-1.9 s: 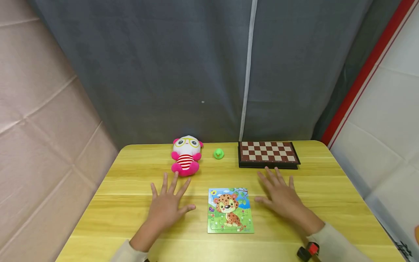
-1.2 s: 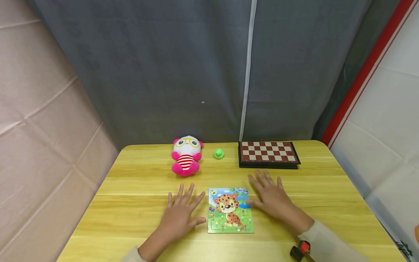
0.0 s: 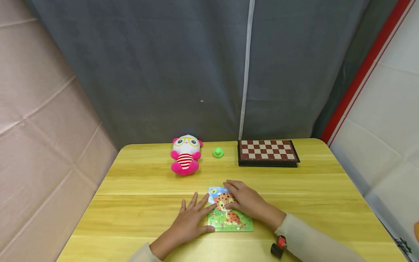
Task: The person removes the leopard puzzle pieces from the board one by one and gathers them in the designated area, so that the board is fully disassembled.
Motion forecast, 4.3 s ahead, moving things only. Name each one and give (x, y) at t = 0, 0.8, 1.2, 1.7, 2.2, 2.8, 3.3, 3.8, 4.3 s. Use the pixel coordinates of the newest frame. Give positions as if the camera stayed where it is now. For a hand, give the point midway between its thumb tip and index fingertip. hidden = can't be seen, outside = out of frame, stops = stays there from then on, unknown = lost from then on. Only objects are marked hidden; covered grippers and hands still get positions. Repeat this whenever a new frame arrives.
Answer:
right hand: (224, 196) (215, 198) (213, 198) (213, 199) (213, 199) (217, 195) (217, 195) (215, 193) (215, 192)

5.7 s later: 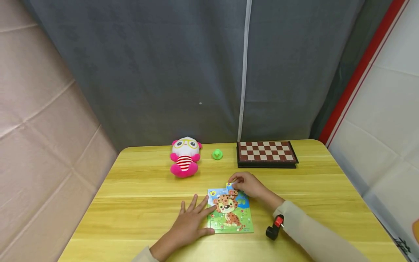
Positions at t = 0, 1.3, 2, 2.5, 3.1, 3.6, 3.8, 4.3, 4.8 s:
puzzle piece with sun and leopard ear: (232, 189) (257, 184) stops
right hand: (231, 185) (257, 180) (257, 181) (257, 181) (257, 182) (256, 182) (256, 181) (255, 182) (247, 185)

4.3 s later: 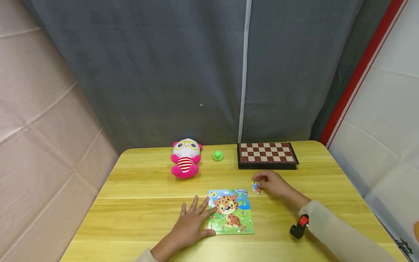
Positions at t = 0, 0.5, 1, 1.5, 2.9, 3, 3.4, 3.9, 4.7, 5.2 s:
right hand: (255, 183) (247, 186) (239, 190) (228, 195) (221, 203) (221, 202) (223, 199) (224, 199) stops

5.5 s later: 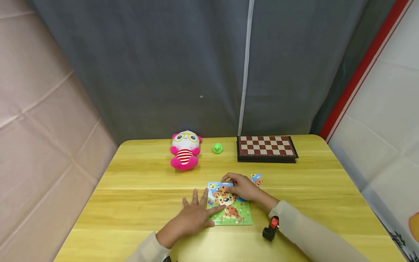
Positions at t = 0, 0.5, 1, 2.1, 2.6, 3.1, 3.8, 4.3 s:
puzzle piece with leopard forehead: (226, 188) (228, 186) (240, 183) (270, 179) (273, 178) stops
right hand: (223, 187) (226, 184) (238, 180) (268, 176) stops

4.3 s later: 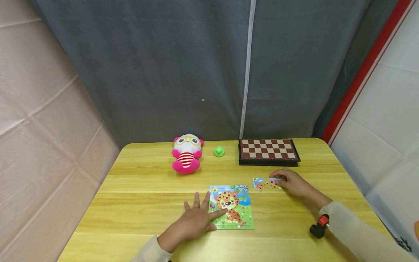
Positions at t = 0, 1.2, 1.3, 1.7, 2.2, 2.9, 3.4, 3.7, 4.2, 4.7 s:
right hand: (273, 180) (260, 184) (257, 184) (249, 189) (238, 197) (235, 201) (235, 199) (236, 195) stops

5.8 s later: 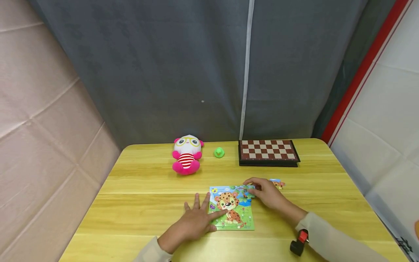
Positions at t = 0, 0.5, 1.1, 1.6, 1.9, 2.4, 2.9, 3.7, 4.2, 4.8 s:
puzzle piece with blue sky and leaves: (249, 192) (262, 189) (280, 185) (290, 182) (293, 182) (294, 183) (294, 185) (294, 184) (294, 185) hidden
right hand: (247, 188) (260, 185) (277, 179) (288, 177) (291, 177) (292, 179) (291, 180) (291, 180) (289, 178) (269, 184)

